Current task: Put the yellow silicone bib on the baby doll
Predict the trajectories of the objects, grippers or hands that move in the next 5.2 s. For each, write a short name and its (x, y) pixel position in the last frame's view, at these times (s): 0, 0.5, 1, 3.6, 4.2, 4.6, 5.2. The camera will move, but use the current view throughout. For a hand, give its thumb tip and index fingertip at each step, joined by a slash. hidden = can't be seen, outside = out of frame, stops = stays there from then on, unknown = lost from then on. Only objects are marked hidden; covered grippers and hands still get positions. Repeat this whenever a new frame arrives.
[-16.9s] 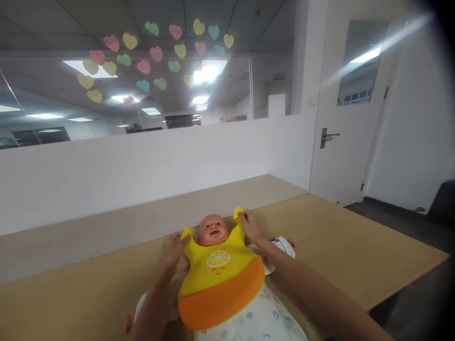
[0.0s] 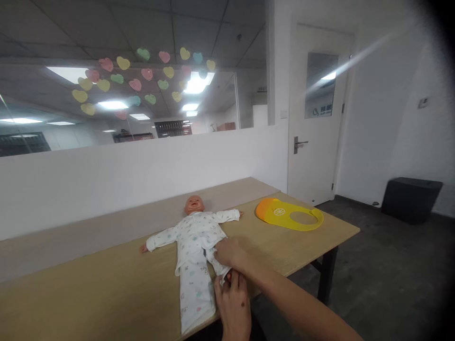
left hand: (236, 284)/(243, 273) (232, 282)/(233, 269) (230, 284)/(227, 268) (214, 239)/(208, 232) (215, 241)/(205, 233) unknown

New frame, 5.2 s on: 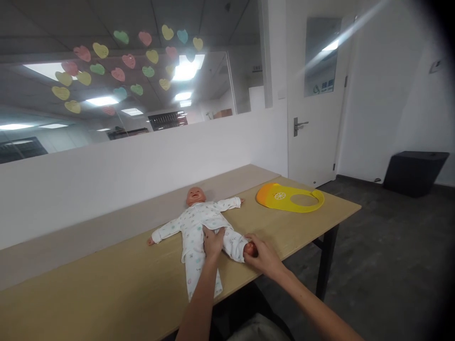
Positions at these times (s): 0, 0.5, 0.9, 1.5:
left hand: (220, 226)/(207, 223) (219, 229)/(208, 221) (220, 226)/(208, 221) (238, 259)/(241, 252)
right hand: (247, 254)/(243, 239) (246, 249)/(245, 234) (246, 251)/(245, 236) (252, 260)/(250, 247)

